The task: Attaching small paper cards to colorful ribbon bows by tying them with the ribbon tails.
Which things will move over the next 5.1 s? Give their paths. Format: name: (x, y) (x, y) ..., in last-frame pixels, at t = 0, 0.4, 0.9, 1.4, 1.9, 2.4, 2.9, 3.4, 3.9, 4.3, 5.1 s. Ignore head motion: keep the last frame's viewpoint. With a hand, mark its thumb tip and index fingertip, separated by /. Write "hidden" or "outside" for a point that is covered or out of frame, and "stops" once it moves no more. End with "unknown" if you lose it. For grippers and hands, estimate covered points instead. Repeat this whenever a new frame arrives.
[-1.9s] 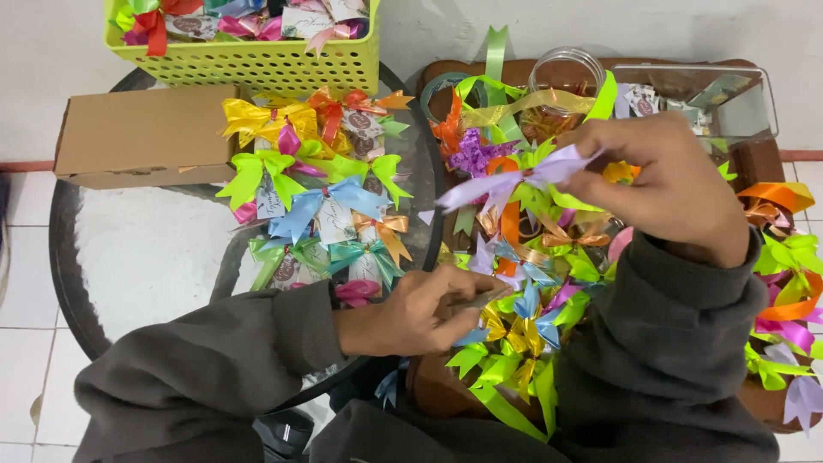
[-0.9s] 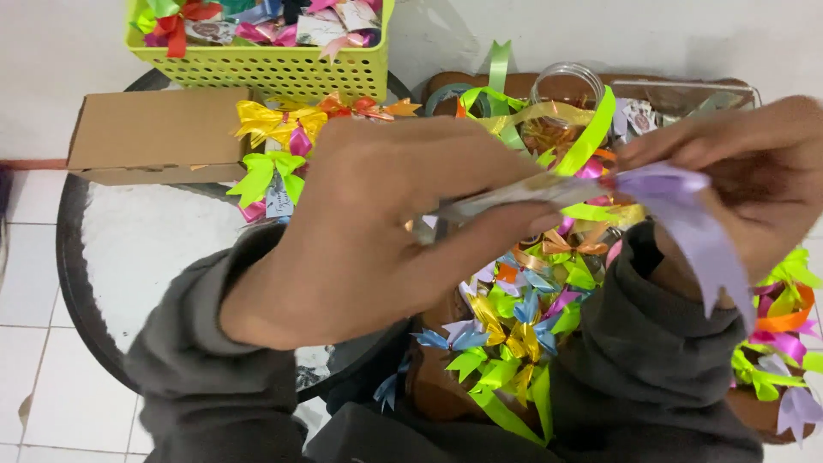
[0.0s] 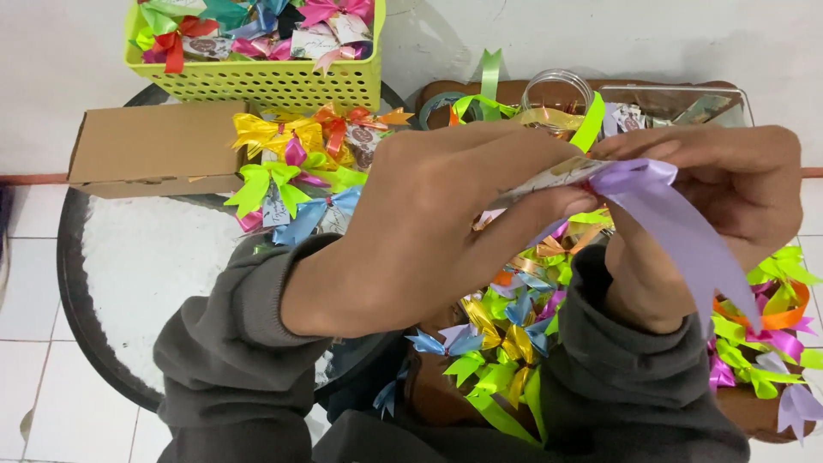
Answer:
lavender ribbon bow: (637, 190) (635, 161) (630, 154) (616, 160) (605, 157) (609, 147) (614, 135) (611, 163) (621, 155) (623, 152) (640, 161)
small printed paper card: (543, 181) (538, 175) (547, 170) (539, 172) (516, 170) (525, 162) (525, 154) (542, 116) (582, 133) (582, 136) (627, 133)
left hand: (585, 194)/(572, 172) (574, 175)/(574, 156) (564, 173)/(576, 153) (554, 169)/(571, 154) (542, 166)/(527, 209) (540, 160)/(561, 146) (544, 153)/(564, 137) (555, 127)/(565, 93) (568, 148)/(589, 119) (554, 150)/(590, 126) (536, 179)/(600, 154)
right hand: (596, 169)/(668, 155) (592, 186)/(672, 129) (580, 187)/(619, 151) (585, 187)/(598, 158) (577, 186)/(595, 156) (563, 177)/(575, 159) (579, 170)/(586, 142) (609, 170)/(617, 149) (592, 167)/(606, 148) (587, 166)/(610, 169) (600, 172)/(640, 162)

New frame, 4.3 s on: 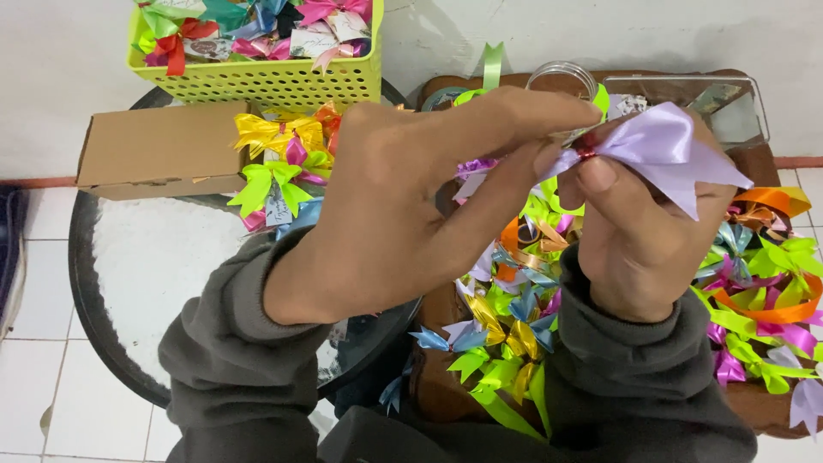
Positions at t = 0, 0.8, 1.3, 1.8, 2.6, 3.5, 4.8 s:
lavender ribbon bow: (624, 148) (642, 156) (642, 158) (639, 126) (636, 117) (617, 128) (598, 147)
small printed paper card: (576, 134) (626, 128) (612, 139) (605, 135) (596, 132) hidden (623, 190)
left hand: (549, 148)/(584, 123) (533, 177)/(595, 151) (562, 171)/(591, 153) (574, 176)/(579, 143) (564, 157)/(573, 152) (566, 143)/(582, 138) (542, 144)/(551, 151)
right hand: (587, 162)/(610, 165) (601, 168)/(642, 157) (607, 170)/(638, 155) (606, 167)/(608, 155) (605, 155)/(603, 171) (584, 152)/(594, 131) (575, 166)/(589, 155)

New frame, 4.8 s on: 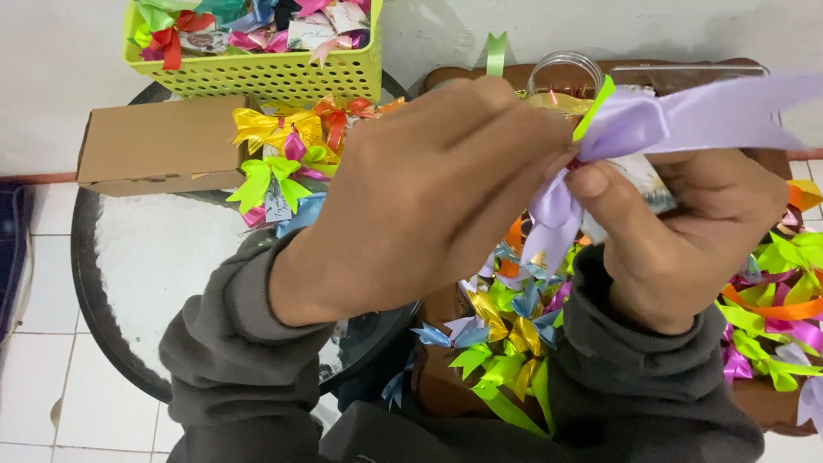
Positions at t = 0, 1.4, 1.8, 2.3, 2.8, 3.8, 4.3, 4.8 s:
lavender ribbon bow: (604, 141) (588, 134) (597, 128) (610, 140) (604, 134) (560, 97) (557, 67) (595, 104)
small printed paper card: (630, 186) (594, 186) (598, 182) (614, 184) (559, 184) (520, 143) (514, 121) (557, 142)
left hand: (544, 139)/(554, 147) (560, 145)/(554, 137) (554, 150)/(556, 130) (564, 166)/(564, 142) (561, 133)/(538, 139) (511, 87)/(511, 99) (505, 68)/(504, 80) (540, 123)/(559, 100)
right hand: (580, 161)/(595, 149) (568, 151)/(566, 138) (562, 154)/(594, 141) (577, 157)/(625, 154) (591, 206)/(596, 132) (598, 138)/(615, 141) (596, 168)/(619, 158) (488, 194)/(488, 220)

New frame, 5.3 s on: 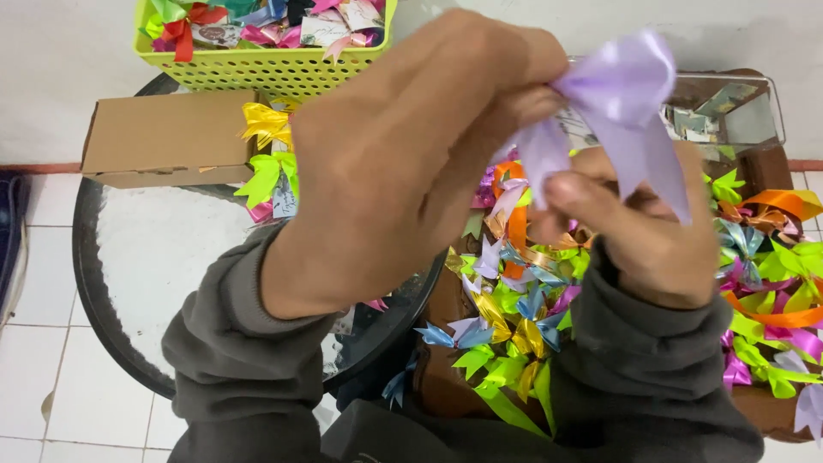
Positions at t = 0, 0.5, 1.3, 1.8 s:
lavender ribbon bow: (594, 96) (523, 45) (582, 147) (610, 162)
small printed paper card: (575, 129) (523, 92) (557, 187) (564, 191)
left hand: (543, 89)/(556, 84) (474, 43)/(495, 39) (554, 119)/(558, 124) (572, 146)/(581, 131)
right hand: (552, 185)/(537, 206) (538, 258)/(538, 277) (600, 197)/(610, 216) (634, 183)/(643, 135)

